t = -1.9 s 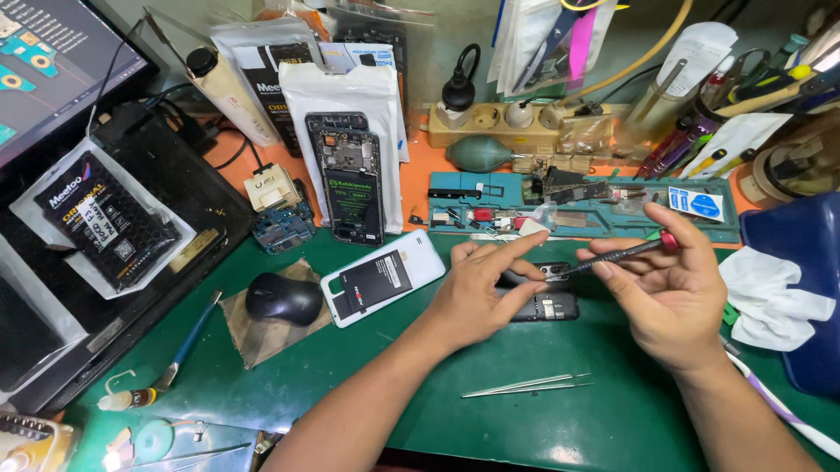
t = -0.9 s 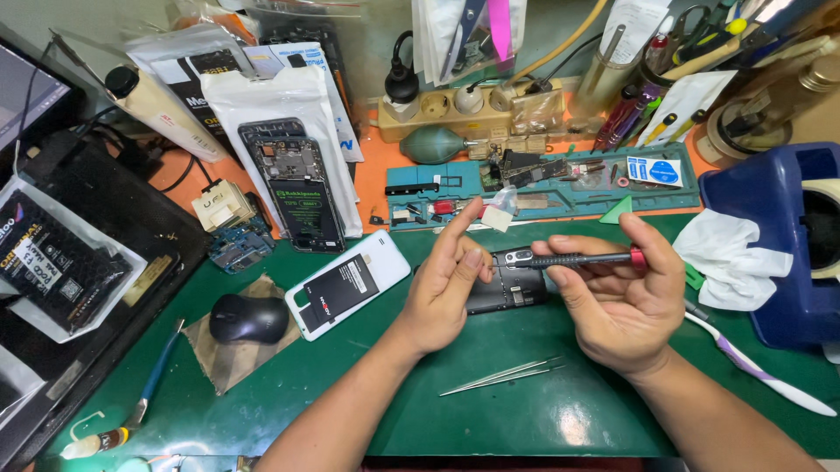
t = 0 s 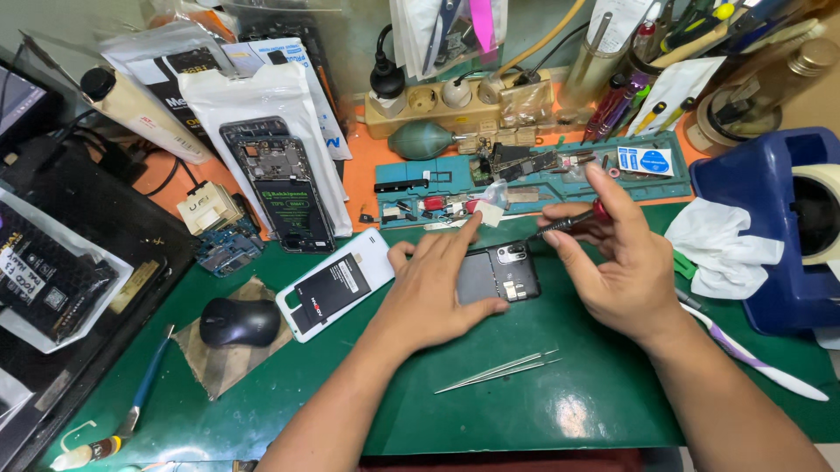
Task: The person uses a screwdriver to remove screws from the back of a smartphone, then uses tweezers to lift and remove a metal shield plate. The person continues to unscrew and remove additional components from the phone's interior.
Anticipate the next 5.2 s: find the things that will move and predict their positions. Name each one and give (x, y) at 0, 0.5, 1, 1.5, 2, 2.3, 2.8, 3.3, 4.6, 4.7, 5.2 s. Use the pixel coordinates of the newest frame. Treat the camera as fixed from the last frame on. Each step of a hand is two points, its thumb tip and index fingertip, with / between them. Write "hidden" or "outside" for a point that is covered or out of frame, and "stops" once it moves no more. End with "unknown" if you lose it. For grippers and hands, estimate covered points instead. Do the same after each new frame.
black precision screwdriver with red cap: (567, 222) (570, 216) (566, 229) (517, 241) (504, 243) (488, 244) hidden hidden (595, 200) (579, 217) (561, 235)
left hand: (506, 308)/(481, 213) (501, 319)/(490, 231) (455, 333)/(446, 234) (469, 332)/(468, 262) (465, 332)/(465, 263) (473, 314)/(463, 264) (467, 269)/(472, 266) (473, 271)/(481, 264) (482, 275)/(478, 235) (491, 284)/(478, 250) (495, 278)/(468, 262)
right hand: (556, 237)/(591, 171) (558, 232)/(576, 173) (553, 242)/(578, 187) (514, 251)/(529, 202) (499, 256)/(502, 209) (484, 257)/(470, 212) (485, 244)/(484, 208) (485, 255)/(484, 218) (573, 207)/(619, 147) (557, 227)/(599, 164) (540, 247)/(582, 185)

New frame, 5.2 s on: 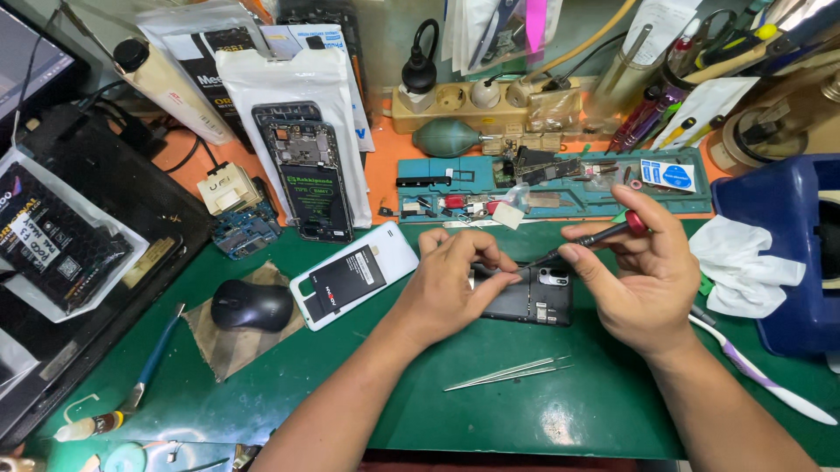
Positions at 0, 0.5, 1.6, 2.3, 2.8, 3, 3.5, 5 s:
black precision screwdriver with red cap: (591, 240) (581, 246) hidden hidden (623, 219) (634, 204) (633, 212) (564, 260)
left hand: (518, 279)/(493, 260) (515, 272)/(485, 253) (473, 328)/(484, 260) (472, 326)/(483, 261) (463, 332)/(482, 273) (465, 333)/(483, 278) (505, 317)/(500, 259) (502, 282)/(497, 264)
right hand: (568, 250)/(618, 191) (564, 260)/(615, 204) (500, 322)/(483, 304) (505, 319)/(488, 292) (605, 231)/(634, 175) (614, 221)/(632, 166) (612, 222)/(653, 167) (552, 271)/(584, 222)

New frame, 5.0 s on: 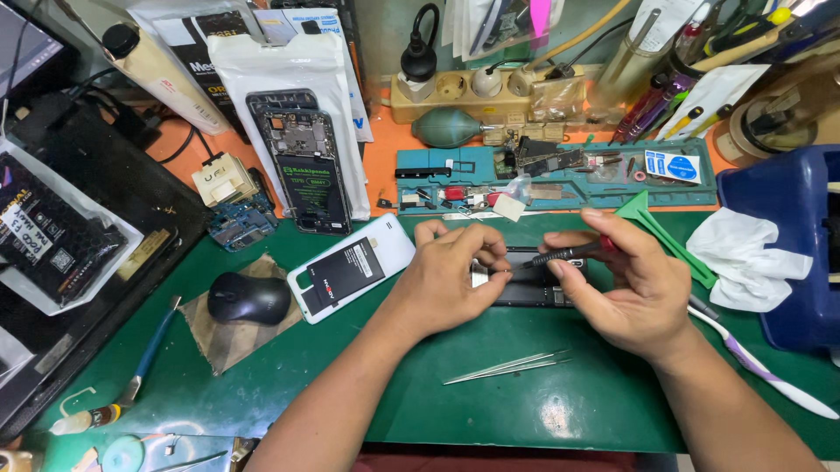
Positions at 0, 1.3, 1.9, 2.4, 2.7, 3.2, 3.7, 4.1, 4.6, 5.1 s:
black precision screwdriver with red cap: (568, 253) (570, 249) (566, 254) (535, 264) (530, 271) (504, 283) (534, 268) (559, 255) (590, 239) (576, 238)
black smartphone with back cover off: (522, 279) (527, 280) (527, 280) (513, 275) (513, 275) (513, 275) (510, 276) (510, 277) (510, 292) (509, 302)
left hand: (504, 276)/(499, 257) (506, 267)/(515, 212) (519, 293)/(523, 216) (452, 318)/(474, 215) (459, 318)/(475, 209) (455, 314)/(471, 213) (454, 313)/(470, 213) (453, 312)/(469, 212) (459, 332)/(482, 247) (450, 343)/(476, 277)
right hand: (555, 264)/(589, 214) (561, 261)/(600, 209) (556, 264)/(591, 220) (527, 276)/(552, 228) (522, 283)/(540, 231) (497, 292)/(495, 250) (474, 313)/(455, 289) (479, 303)/(476, 275) (588, 240)/(629, 191) (559, 246)/(579, 205)

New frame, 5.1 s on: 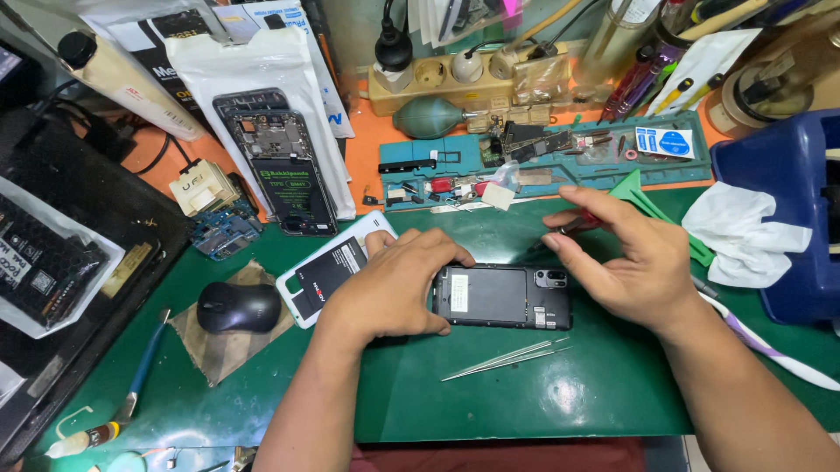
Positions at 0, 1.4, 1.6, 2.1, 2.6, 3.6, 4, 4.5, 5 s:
black precision screwdriver with red cap: (567, 227) (582, 211) (581, 218) (579, 227) (575, 224) (639, 189) (612, 210) (592, 233) (599, 233)
black smartphone with back cover off: (503, 295) (528, 280) (528, 280) (528, 280) (528, 280) (517, 276) (500, 271) (492, 262) (494, 262)
left hand: (446, 340)/(468, 271) (475, 240)/(447, 240) (470, 231)/(452, 232) (471, 228)/(457, 228) (479, 235)/(466, 233) (503, 320)/(504, 222) (486, 322)/(492, 222) (486, 312)/(480, 239) (484, 320)/(481, 240)
right hand: (550, 236)/(568, 192) (570, 220)/(615, 169) (582, 225)/(627, 175) (579, 238)/(638, 192) (574, 230)/(628, 178) (622, 195)/(677, 136) (601, 212)/(627, 162) (585, 238)/(591, 196) (592, 234)/(602, 191)

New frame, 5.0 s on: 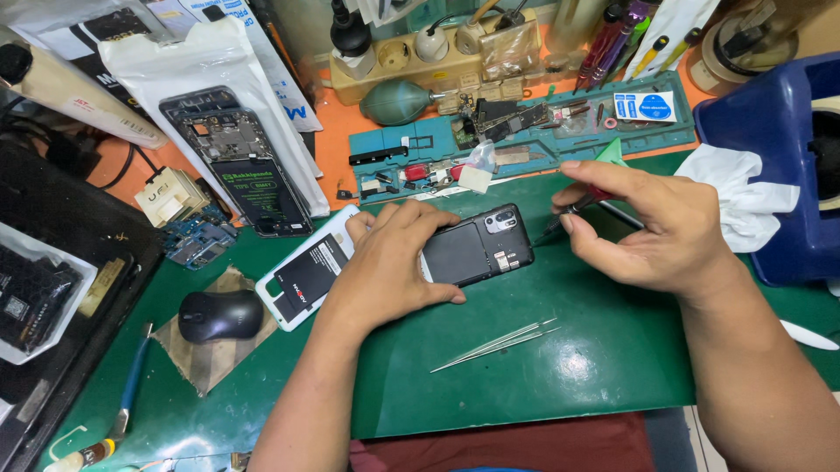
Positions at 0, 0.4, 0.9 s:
black smartphone with back cover off: (470, 249) (474, 245) (440, 259)
left hand: (467, 308)/(458, 226) (472, 260)/(461, 215) (310, 183)/(345, 166)
right hand: (566, 212)/(571, 166) (574, 201)/(584, 157) (579, 209)/(606, 150)

